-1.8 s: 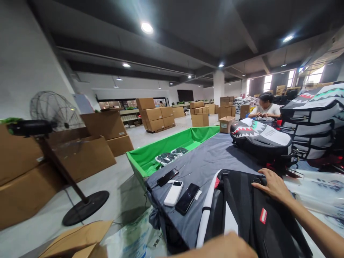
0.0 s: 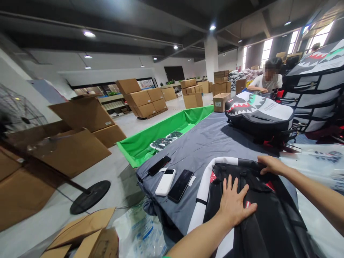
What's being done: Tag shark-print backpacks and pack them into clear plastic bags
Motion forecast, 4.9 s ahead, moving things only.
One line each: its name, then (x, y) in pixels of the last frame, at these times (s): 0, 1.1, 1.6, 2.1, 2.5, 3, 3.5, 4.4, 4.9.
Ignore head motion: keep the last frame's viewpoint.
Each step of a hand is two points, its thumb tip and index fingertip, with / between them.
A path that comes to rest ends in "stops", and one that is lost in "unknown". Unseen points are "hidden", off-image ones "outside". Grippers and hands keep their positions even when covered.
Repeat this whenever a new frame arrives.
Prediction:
shark-print backpack: (245, 211) (238, 195) (243, 199) (248, 223) (248, 231) (245, 219) (249, 237) (247, 221) (248, 235)
left hand: (258, 204)/(249, 183) (258, 202)/(250, 179) (249, 185)/(246, 173) outside (250, 235)/(249, 216) (250, 230)/(245, 201) (269, 247)/(255, 207) (255, 201)/(248, 181) (277, 232)/(270, 209)
right hand: (261, 170)/(259, 165) (228, 161)/(228, 157) (228, 208)/(222, 191) (241, 212)/(234, 199) outside outside (252, 197)/(248, 184) outside (298, 186)/(298, 190)

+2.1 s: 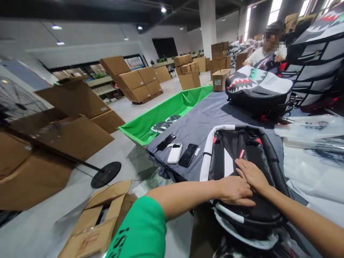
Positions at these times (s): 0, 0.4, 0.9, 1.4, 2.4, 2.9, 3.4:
shark-print backpack: (243, 176) (243, 179) (240, 173) (243, 184) (242, 175) (242, 179) (243, 188)
clear plastic bag: hidden hidden hidden hidden outside (332, 169) (265, 172)
left hand: (252, 204)/(241, 199) (244, 182)/(244, 171) (244, 179)/(242, 161) (257, 185)/(249, 164) (250, 161)/(245, 148) (264, 173)/(260, 163) (223, 180)/(222, 184)
right hand: (238, 169)/(233, 162) (241, 209)/(240, 209) (240, 207)/(235, 206) (247, 159)/(244, 151) outside (284, 139)/(283, 145) (230, 188)/(230, 182)

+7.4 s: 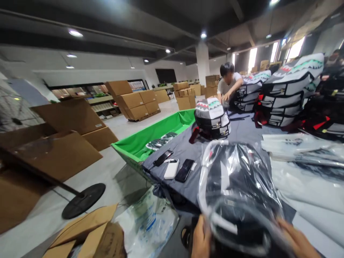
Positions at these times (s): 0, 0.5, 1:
shark-print backpack: (236, 190) (238, 183) (238, 183)
clear plastic bag: (238, 190) (238, 201) (238, 201)
black printed hang tag: hidden (262, 254) outside
left hand: (204, 210)/(203, 209) (247, 254)/(243, 248) outside
right hand: (272, 217)/(271, 214) (284, 245)/(283, 240) outside

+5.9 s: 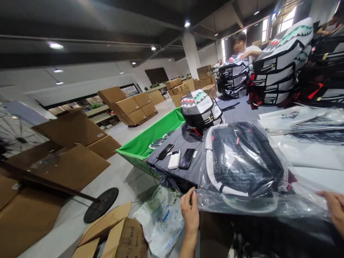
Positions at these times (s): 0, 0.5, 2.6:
shark-print backpack: (243, 161) (243, 159) (237, 156)
clear plastic bag: (246, 173) (245, 173) (239, 169)
left hand: (196, 191)/(195, 187) (252, 206)/(240, 197) (241, 189)/(238, 195)

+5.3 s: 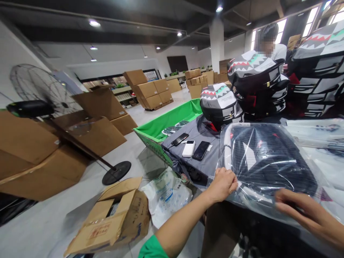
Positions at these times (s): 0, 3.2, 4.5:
shark-print backpack: (218, 102) (265, 163) (262, 157)
left hand: (236, 184)/(235, 187) (227, 158)/(222, 154) (277, 231)/(271, 221)
right hand: (271, 201)/(280, 209) (291, 228)/(287, 231) (327, 189)/(318, 183)

